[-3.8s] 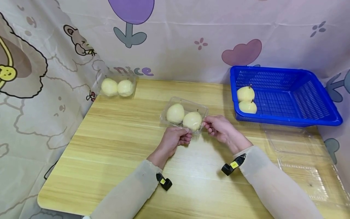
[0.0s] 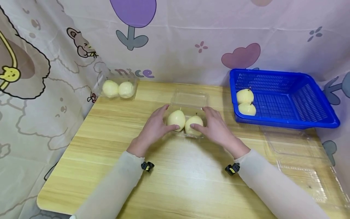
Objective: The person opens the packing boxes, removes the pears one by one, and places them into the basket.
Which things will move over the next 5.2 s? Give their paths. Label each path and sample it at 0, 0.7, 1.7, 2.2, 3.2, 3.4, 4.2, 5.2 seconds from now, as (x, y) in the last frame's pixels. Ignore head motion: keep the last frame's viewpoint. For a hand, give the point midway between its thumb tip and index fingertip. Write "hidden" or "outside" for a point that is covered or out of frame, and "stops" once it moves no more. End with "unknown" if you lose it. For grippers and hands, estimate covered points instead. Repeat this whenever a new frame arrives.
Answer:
yellow pear: (194, 125) (198, 125) (200, 126) (200, 124) (199, 122) (199, 122) (207, 113) (271, 103)
yellow pear: (176, 120) (181, 122) stops
left hand: (170, 115) (176, 122) unknown
right hand: (194, 115) (198, 123) (200, 116) (198, 122) (197, 122) (197, 123) (206, 114) (271, 101)

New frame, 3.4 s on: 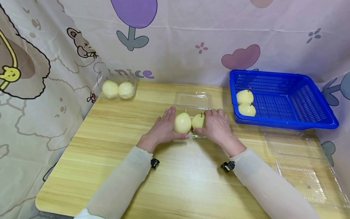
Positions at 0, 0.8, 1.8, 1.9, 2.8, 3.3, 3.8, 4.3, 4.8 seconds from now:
yellow pear: (200, 122) (207, 113) (270, 104) (269, 106) (265, 111) stops
right hand: (197, 123) (206, 115) (271, 102) (270, 104) (264, 112) (265, 113) (269, 103) (245, 89) (194, 106)

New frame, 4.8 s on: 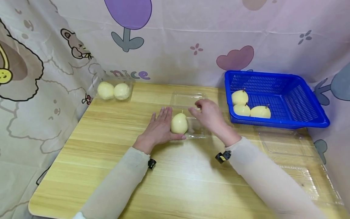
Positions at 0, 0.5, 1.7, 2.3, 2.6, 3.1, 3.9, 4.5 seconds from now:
yellow pear: (179, 123) (179, 124) (182, 121) (183, 120) (187, 116) (208, 97) (264, 84) (259, 94)
right hand: (190, 107) (177, 123) (179, 122) (181, 122) (185, 118) (208, 100) (265, 82) (263, 90)

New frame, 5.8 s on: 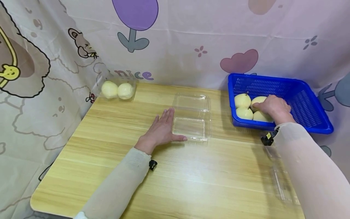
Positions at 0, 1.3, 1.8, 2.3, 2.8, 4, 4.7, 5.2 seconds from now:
clear plastic clamshell box: hidden (188, 118) (173, 120) (157, 122) (155, 120) (107, 145) (92, 139) (89, 139)
right hand: (261, 105) (260, 94) (234, 103) (225, 110) (224, 112) unknown

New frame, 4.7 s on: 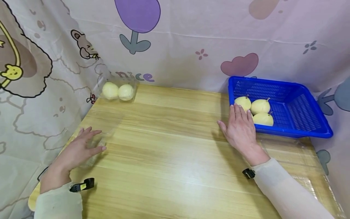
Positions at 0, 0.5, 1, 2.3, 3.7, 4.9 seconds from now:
clear plastic box with two pears: (118, 89) (118, 89) (118, 89) (122, 92) (161, 102) (176, 110)
left hand: (98, 139) (95, 133) (112, 100) (131, 94) (170, 112) (163, 116)
right hand: (223, 113) (223, 114) (222, 112) (204, 111) (178, 107) (183, 114)

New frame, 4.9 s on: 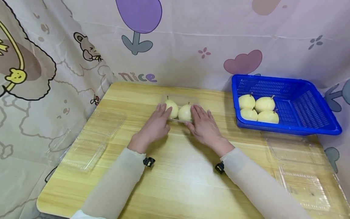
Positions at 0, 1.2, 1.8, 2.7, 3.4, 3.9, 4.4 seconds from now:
clear plastic box with two pears: (179, 110) (189, 122) (189, 122) (184, 123) (183, 122) stops
left hand: (166, 116) (168, 134) (165, 130) (174, 141) (182, 138) (186, 138) (187, 137)
right hand: (186, 114) (199, 132) (199, 132) unknown

